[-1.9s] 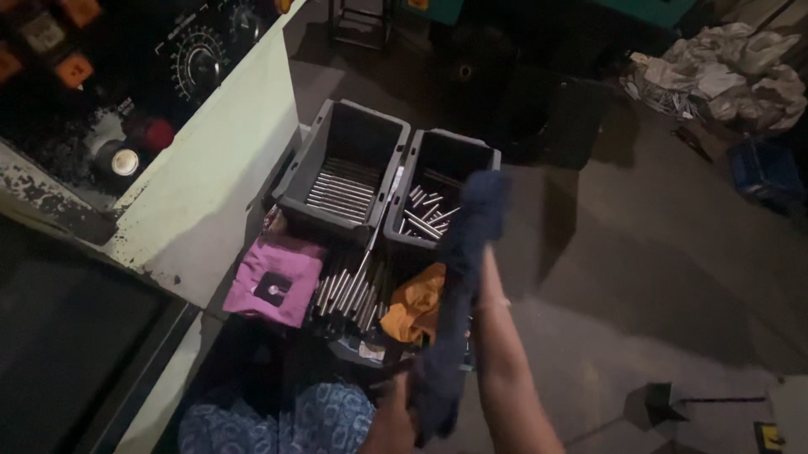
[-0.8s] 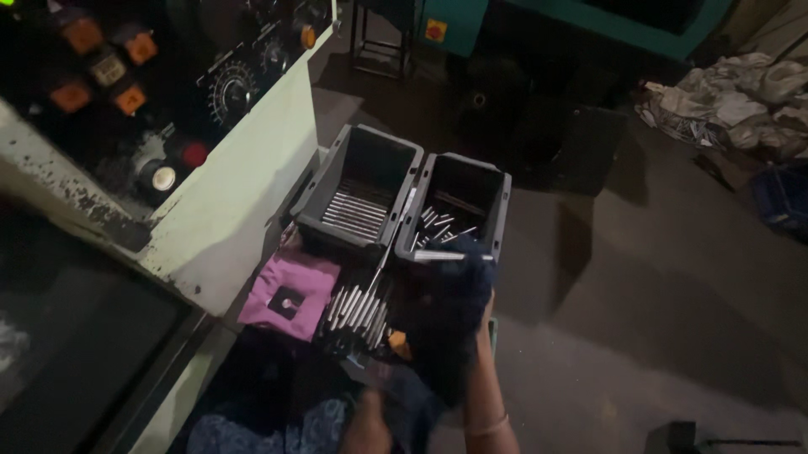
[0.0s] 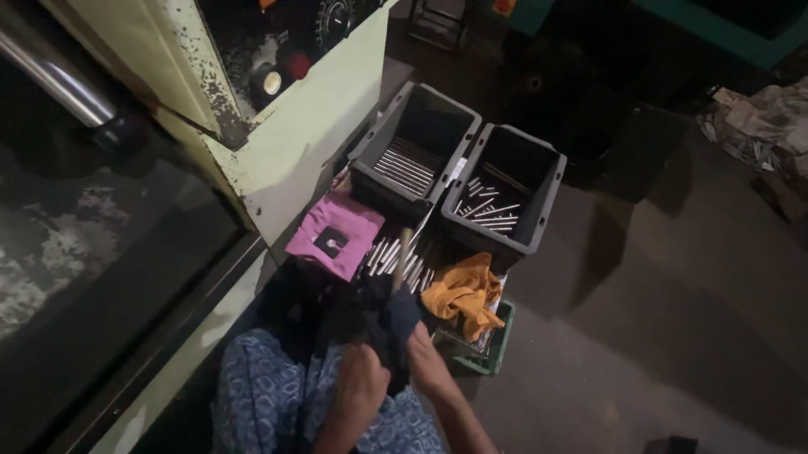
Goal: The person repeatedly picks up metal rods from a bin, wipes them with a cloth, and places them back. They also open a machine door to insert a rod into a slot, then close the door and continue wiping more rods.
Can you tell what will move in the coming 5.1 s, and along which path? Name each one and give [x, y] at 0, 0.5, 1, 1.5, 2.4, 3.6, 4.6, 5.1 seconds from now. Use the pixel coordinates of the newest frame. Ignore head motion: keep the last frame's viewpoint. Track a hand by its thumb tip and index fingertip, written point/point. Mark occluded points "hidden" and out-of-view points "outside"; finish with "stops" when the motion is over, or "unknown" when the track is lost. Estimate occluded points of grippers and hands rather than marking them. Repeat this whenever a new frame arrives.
dark blue cloth: [376, 318] [416, 323] [383, 343] [401, 344] [552, 270] [479, 203] stops
steel rod: [401, 262] [418, 311] [385, 328] [382, 312] [366, 310] [368, 277] [117, 222] [112, 215]
left hand: [389, 358]/[382, 332] [380, 344]/[373, 327] [362, 298]/[372, 291] [383, 351]/[392, 346] [381, 310]/[392, 310] [377, 323]/[368, 266] outside outside
right hand: [402, 322]/[394, 305] [466, 283]/[461, 268] [402, 380]/[398, 367] [396, 378]/[398, 343] [565, 270]/[577, 249] [374, 274]/[359, 269] [74, 220]/[67, 186] [81, 210]/[65, 182]

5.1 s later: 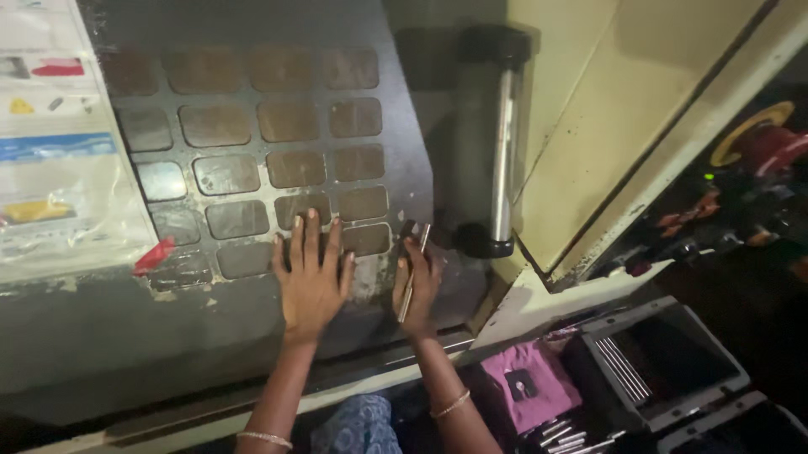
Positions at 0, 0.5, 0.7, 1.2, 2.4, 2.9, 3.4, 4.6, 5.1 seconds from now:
steel rod: [414, 272] [436, 299] [493, 358] [522, 380] [527, 272] [403, 207] [416, 199] [403, 207] [399, 202]
steel rod: hidden hidden hidden hidden hidden [359, 205] [403, 223] [390, 233] [385, 240]
gray sliding machine door with window grid and handle: [252, 221] [252, 221] [252, 221] [278, 227] [257, 248] [220, 252] [229, 263] [232, 268] [236, 265]
left hand: [349, 254]/[335, 221] [368, 252]/[361, 219] [473, 228]/[456, 199] [523, 209]/[500, 194] [357, 185]/[317, 170] [332, 171]/[294, 175] [354, 181]/[322, 190] [357, 182]/[323, 195] [357, 183]/[325, 197]
right hand: [402, 259]/[409, 241] [437, 268]/[442, 250] [493, 318]/[495, 301] [542, 345]/[512, 333] [515, 255]/[470, 276] [379, 192]/[369, 206] [435, 179]/[407, 183] [401, 191]/[391, 195] [395, 184]/[383, 194]

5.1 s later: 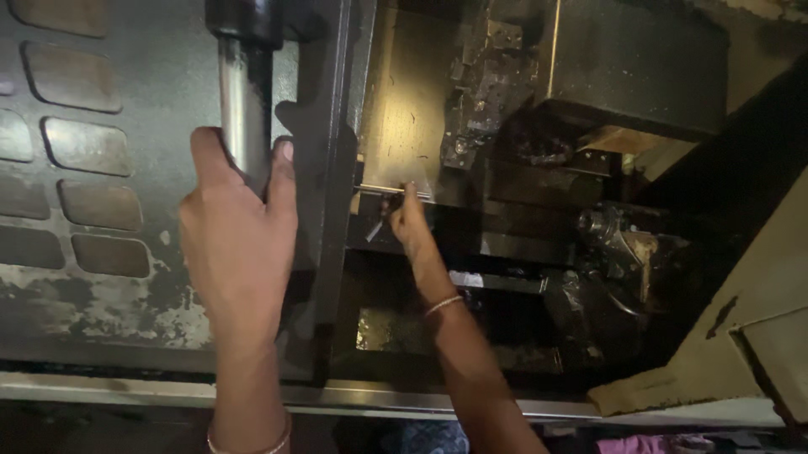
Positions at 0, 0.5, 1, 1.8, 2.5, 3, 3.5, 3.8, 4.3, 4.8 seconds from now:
steel rod: [393, 190] [375, 188] [370, 189] [361, 180] [351, 171] hidden hidden hidden hidden hidden
steel rod: [377, 227] [404, 204] [399, 213] [382, 178] [408, 251] [621, 388] [713, 404] [717, 406] [592, 443] [571, 431]
gray sliding machine door with window grid and handle: [151, 208] [148, 208] [160, 205] [152, 190] [180, 183] [331, 204] [445, 232] [510, 249] [529, 287] [529, 287]
left hand: [282, 150]/[234, 157] [275, 147]/[223, 148] [252, 150]/[184, 134] [254, 194]/[196, 163] [235, 205]/[226, 205] [397, 214]/[384, 209] [554, 228]/[529, 225] [634, 243]/[612, 231] [641, 249]/[620, 235] [620, 283]/[602, 242]
right hand: [406, 169]/[391, 176] [389, 190]/[394, 186] [381, 188]/[386, 188] [372, 174]/[372, 169] [394, 255]/[396, 248] [600, 361]/[607, 354] [704, 382]/[750, 362] [707, 392]/[744, 368] [591, 447]/[589, 440] [561, 426]/[574, 437]

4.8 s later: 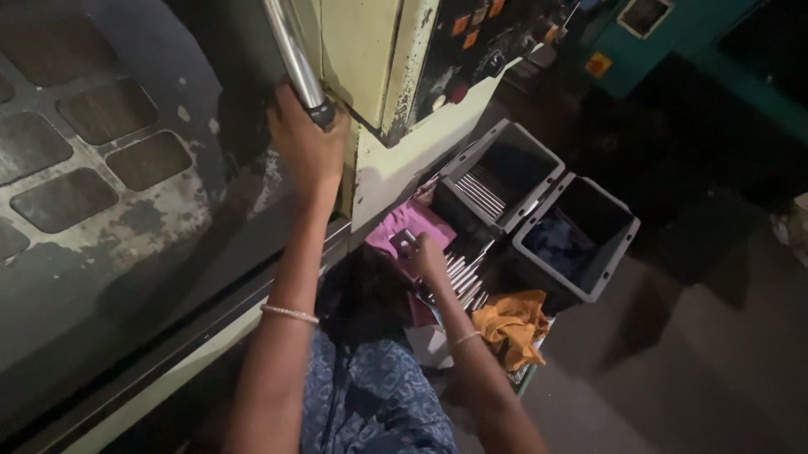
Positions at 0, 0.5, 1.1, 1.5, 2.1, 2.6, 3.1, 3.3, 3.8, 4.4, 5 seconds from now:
steel rod: [410, 240] [400, 235] [404, 253] [395, 284] [390, 308] [409, 296] [428, 235] [429, 240] [461, 204] hidden hidden
small black slotted gauge: [401, 243] [399, 240] [388, 274] [366, 302] [348, 330] [381, 315] [413, 238] [420, 234] stops
left hand: [335, 107]/[294, 80] [352, 261]/[346, 249] [367, 262]/[369, 265] [360, 263]/[371, 280] [375, 275]/[380, 297] [380, 289]/[386, 305] [418, 279]/[411, 246] [404, 295]/[401, 256] [397, 323]/[389, 304] [409, 327]/[407, 311] [414, 305]/[413, 285]
right hand: [402, 242]/[415, 241] [392, 236]/[413, 219] [394, 265]/[404, 252] [404, 290]/[398, 283] [402, 316]/[399, 310] [398, 302]/[394, 305] [418, 231]/[427, 230] [424, 234]/[438, 227] [443, 186]/[444, 186] [449, 240]/[463, 246] [450, 264]/[451, 276]

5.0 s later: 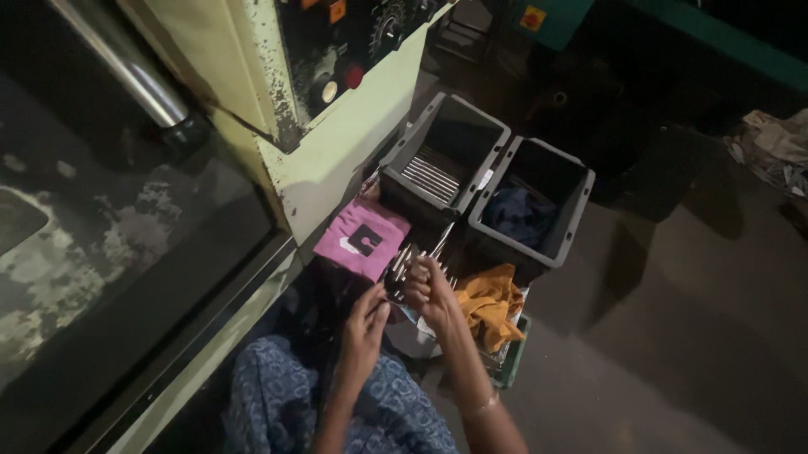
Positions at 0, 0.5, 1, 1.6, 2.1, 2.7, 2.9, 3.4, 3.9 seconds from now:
steel rod: [412, 277] [386, 294] [348, 305] [346, 310] [333, 333] [341, 327] [340, 321] [336, 316] [321, 303]
left hand: [386, 305]/[382, 285] [336, 313]/[359, 300] [284, 324]/[299, 294] [282, 323]/[295, 294] [268, 358]/[297, 314] [290, 358]/[298, 305] [288, 348]/[301, 317] [273, 334]/[291, 341] [259, 305]/[270, 306]
right hand: [418, 254]/[420, 266] [388, 295]/[383, 306] [315, 310]/[310, 313] [343, 289]/[317, 319] [327, 312]/[311, 344] [336, 303]/[319, 339] [336, 300]/[317, 333] [332, 297]/[309, 323] [310, 289]/[286, 303]

